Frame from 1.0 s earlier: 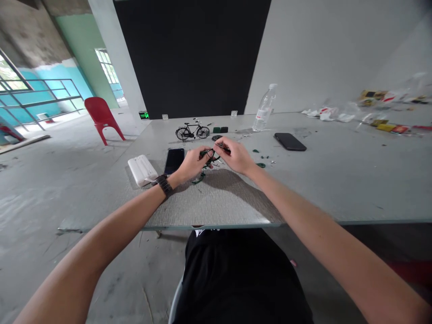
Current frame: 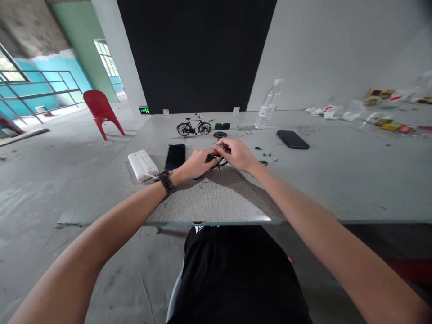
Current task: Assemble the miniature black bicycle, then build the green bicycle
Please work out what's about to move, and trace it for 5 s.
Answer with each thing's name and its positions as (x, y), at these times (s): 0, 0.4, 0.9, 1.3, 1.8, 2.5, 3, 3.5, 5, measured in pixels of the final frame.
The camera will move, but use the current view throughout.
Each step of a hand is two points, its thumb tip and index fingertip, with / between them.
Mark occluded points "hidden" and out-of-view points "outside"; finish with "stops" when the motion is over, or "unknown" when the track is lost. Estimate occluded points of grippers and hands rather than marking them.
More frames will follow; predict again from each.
green miniature bicycle frame: (215, 161) (216, 161) (215, 162) (216, 162) (216, 161) (215, 161) (215, 161) (216, 160) (210, 152)
small black screwdriver: (225, 148) (225, 148) (225, 149) (225, 149) (224, 149) (225, 149) (225, 148) (236, 139) (225, 145)
left hand: (220, 158)/(220, 162) (220, 158)/(221, 162) (220, 159)/(220, 164) (220, 159)/(221, 164) (220, 159)/(220, 163) (220, 159)/(220, 163) (221, 160)/(220, 163) (221, 159)/(221, 160) (219, 155)/(217, 153)
right hand: (213, 146)/(217, 152) (213, 147)/(217, 152) (213, 148)/(216, 154) (213, 147)/(216, 154) (213, 148)/(216, 154) (214, 148)/(216, 154) (214, 148)/(217, 154) (223, 134)/(226, 138) (213, 151)/(231, 148)

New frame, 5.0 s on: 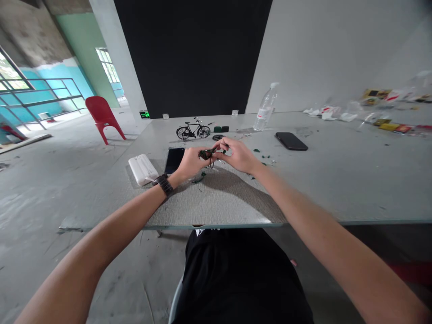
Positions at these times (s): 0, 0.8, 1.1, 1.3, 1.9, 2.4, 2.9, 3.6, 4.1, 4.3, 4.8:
small black screwdriver: (223, 148) (224, 146) (227, 144) (227, 145) (230, 141) (234, 137) (234, 146) hidden hidden hidden hidden
left hand: (217, 158)/(216, 156) (217, 160)/(214, 163) (219, 156)/(214, 162) (220, 157)/(214, 164) (218, 157)/(218, 159) (219, 153)/(218, 159) (215, 150)/(214, 158) (207, 145)/(207, 148) (209, 147)/(208, 151) stops
right hand: (211, 154)/(229, 151) (210, 154)/(229, 152) (214, 147)/(232, 148) (213, 152)/(232, 149) (215, 145)/(233, 148) (221, 136)/(234, 145) (231, 144)/(225, 146) (227, 153)/(221, 154) (227, 154)/(220, 156) (227, 155)/(220, 156) (227, 155)/(222, 160)

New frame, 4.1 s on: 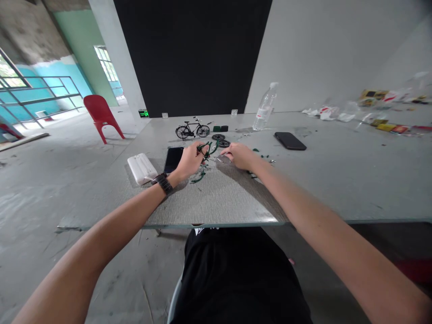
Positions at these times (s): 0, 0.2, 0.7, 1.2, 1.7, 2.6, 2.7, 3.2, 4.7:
green miniature bicycle frame: (206, 151) (206, 151) (207, 152) (207, 152) (207, 152) (209, 153) (209, 154) (210, 156) (212, 159)
left hand: (209, 146)/(208, 150) (208, 146)/(208, 150) (208, 147)/(208, 152) (209, 148)/(208, 153) (209, 148)/(209, 153) (211, 150)/(210, 156) (211, 150)/(211, 156) (212, 153)/(212, 158) (216, 156)/(215, 154)

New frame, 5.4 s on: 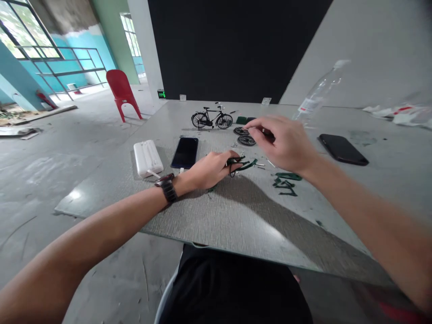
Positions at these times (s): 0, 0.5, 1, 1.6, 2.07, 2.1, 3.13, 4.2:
green miniature bicycle frame: (237, 165) (243, 172) (242, 171) (244, 175) (247, 180) stops
small black screwdriver: (264, 131) (281, 154) (275, 157) (257, 162) (257, 164) (257, 164) hidden hidden
left hand: (240, 164)/(240, 159) (247, 175)/(246, 168) (243, 173)/(244, 165) (246, 180)/(246, 172) (248, 184)/(249, 176) stops
right hand: (253, 129)/(244, 133) (270, 153)/(260, 155) (265, 154)/(255, 153) (250, 159)/(241, 161) (251, 159)/(243, 161) (251, 160)/(243, 161) (252, 161)/(242, 162) (248, 165)/(242, 167)

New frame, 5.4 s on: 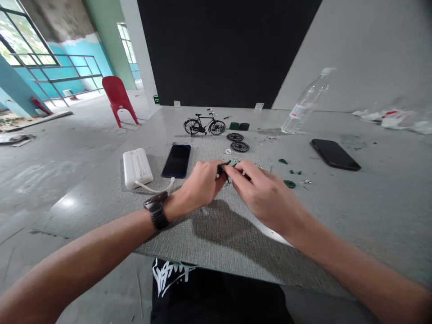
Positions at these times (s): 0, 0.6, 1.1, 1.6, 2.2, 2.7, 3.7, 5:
green miniature bicycle frame: (223, 170) (224, 168) (224, 167) (225, 165) (227, 167) (227, 167) (227, 167) (232, 157)
left hand: (225, 173)/(227, 176) (221, 174)/(222, 177) (222, 172)/(222, 175) (221, 169)/(222, 174) (221, 171)/(231, 157) (218, 172)/(217, 176) (215, 172)/(219, 169) (213, 161)/(217, 164)
right hand: (244, 177)/(226, 168) (239, 178)/(223, 172) (239, 176)/(224, 172) (244, 178)/(227, 173) (243, 176)/(230, 173) (241, 175)/(232, 171) (240, 174)/(231, 173) (231, 168)/(237, 174)

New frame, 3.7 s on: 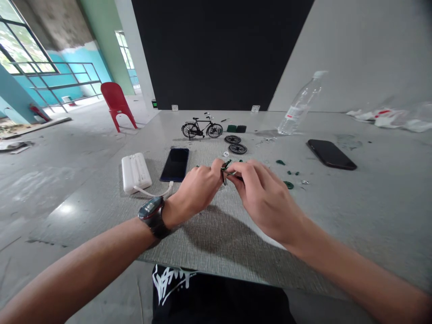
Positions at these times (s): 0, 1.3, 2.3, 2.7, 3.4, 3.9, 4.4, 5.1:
green miniature bicycle frame: (225, 170) (229, 160) (220, 160) (222, 162) (221, 162) (223, 165) (208, 159) (213, 157)
small black screwdriver: (234, 176) (244, 175) (256, 152) (244, 177) (254, 169) (262, 167) hidden hidden
left hand: (213, 175)/(217, 172) (210, 164)/(215, 167) (220, 159)/(220, 159) (231, 168)/(226, 162) (233, 169)/(226, 162) (236, 169)/(230, 161) (216, 157)/(212, 153) (220, 161)/(218, 157)
right hand: (237, 177)/(229, 176) (228, 171)/(234, 177) (243, 153)/(242, 152) (231, 179)/(231, 176) (240, 167)/(241, 168) (248, 158)/(249, 170) (254, 159)/(255, 161) (228, 146)/(228, 151)

